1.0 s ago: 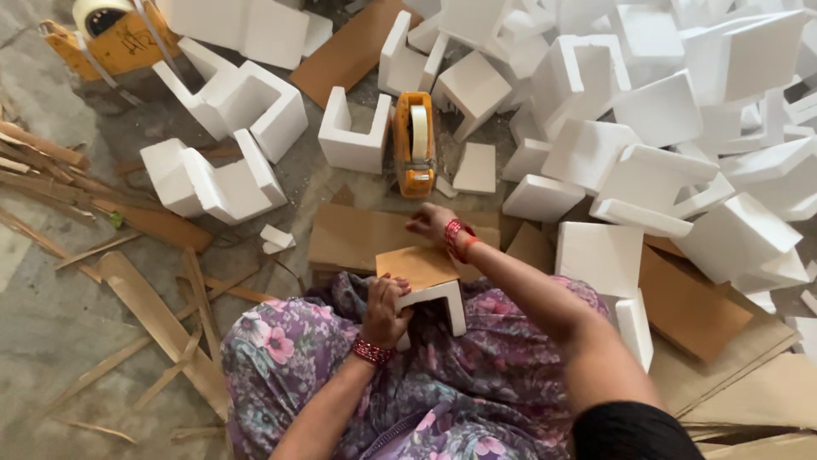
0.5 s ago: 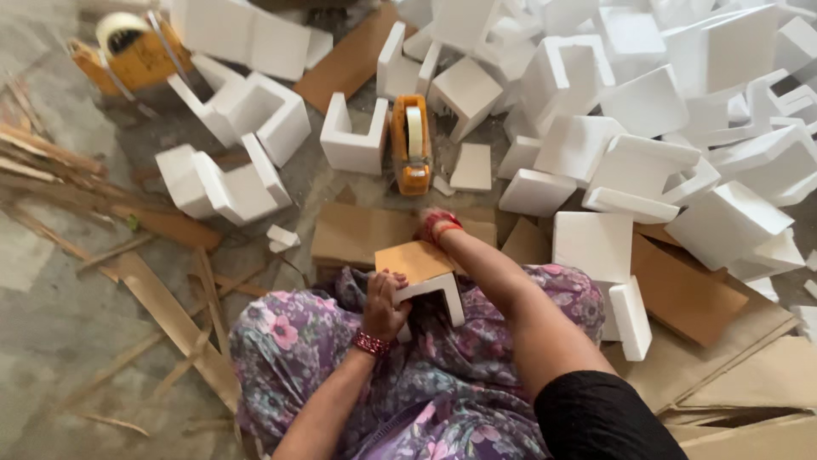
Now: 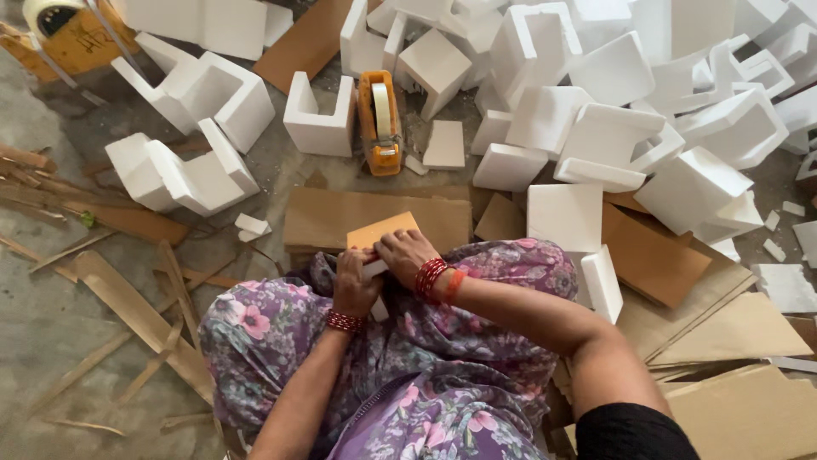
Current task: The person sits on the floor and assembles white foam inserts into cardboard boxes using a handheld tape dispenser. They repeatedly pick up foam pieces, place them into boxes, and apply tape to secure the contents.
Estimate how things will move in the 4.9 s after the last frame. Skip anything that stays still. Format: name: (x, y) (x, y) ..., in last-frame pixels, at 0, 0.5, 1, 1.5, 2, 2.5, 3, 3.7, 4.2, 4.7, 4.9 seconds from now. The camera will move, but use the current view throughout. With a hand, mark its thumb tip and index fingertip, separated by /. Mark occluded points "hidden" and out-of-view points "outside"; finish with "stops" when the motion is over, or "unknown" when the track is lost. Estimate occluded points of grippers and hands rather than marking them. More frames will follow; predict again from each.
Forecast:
cardboard-wrapped foam insert: (384, 243) outside hidden hidden hidden hidden hidden hidden hidden hidden hidden
white U-shaped foam insert: (564, 218) (564, 218) (564, 218) (580, 220) (475, 195) (422, 161) (427, 136) (465, 127) (388, 199) (373, 210) (376, 207)
brown cardboard strip: (377, 217) (377, 217) (377, 217) (378, 230) (370, 231) (378, 230) (378, 227) (374, 221) (363, 223) (393, 216) (396, 215)
left hand: (380, 272)/(372, 259) (327, 244)/(321, 243) (338, 233)/(336, 217) (306, 226)/(285, 205) (306, 230)/(286, 207) (304, 221)/(278, 197) (306, 220)/(295, 216) (294, 215)/(283, 215) (302, 213)/(295, 212) (342, 205)/(334, 198) (346, 209)/(334, 196)
right hand: (386, 262)/(381, 249) (629, 219)/(644, 204) (516, 223)/(537, 187) (548, 192)/(548, 174) (502, 163)/(497, 138) (444, 183)/(453, 154) (422, 168)/(441, 132) (441, 153)/(466, 117) (355, 231)/(372, 188) (332, 248)/(355, 196) (334, 247)/(354, 199)

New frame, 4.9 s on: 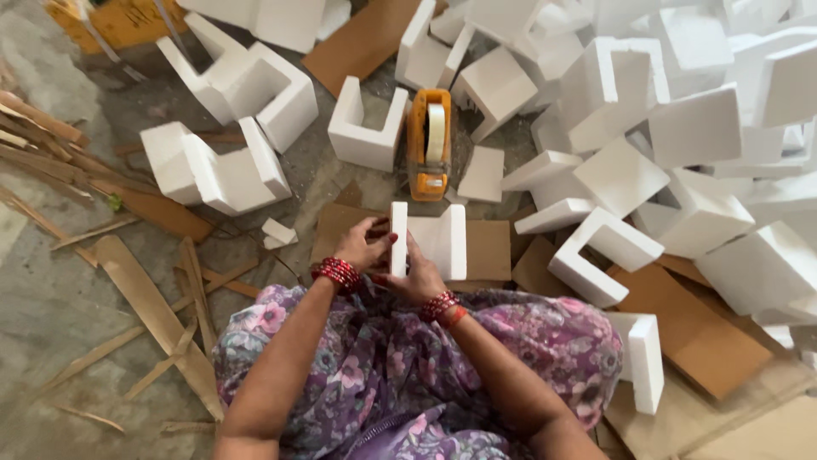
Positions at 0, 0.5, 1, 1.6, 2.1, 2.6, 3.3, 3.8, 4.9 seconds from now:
brown cardboard strip: (447, 248) (449, 245) (444, 247) (445, 248) (454, 252) (419, 258) (429, 276) (437, 274) (439, 273)
left hand: (397, 239)/(385, 220) (408, 242)/(381, 218) (409, 244)/(380, 219) (409, 247)/(379, 221) (403, 249)/(376, 224) (405, 247)/(378, 226) (394, 287)/(395, 247) (421, 286)/(440, 210) (421, 287)/(438, 213)
right hand: (379, 279)/(407, 228) (417, 284)/(417, 269) (492, 250)/(507, 245) (494, 251)/(511, 237) (499, 241)/(512, 232) (426, 276)/(450, 229) (455, 223)/(430, 204) (443, 215)/(425, 200) (675, 331)/(676, 287)

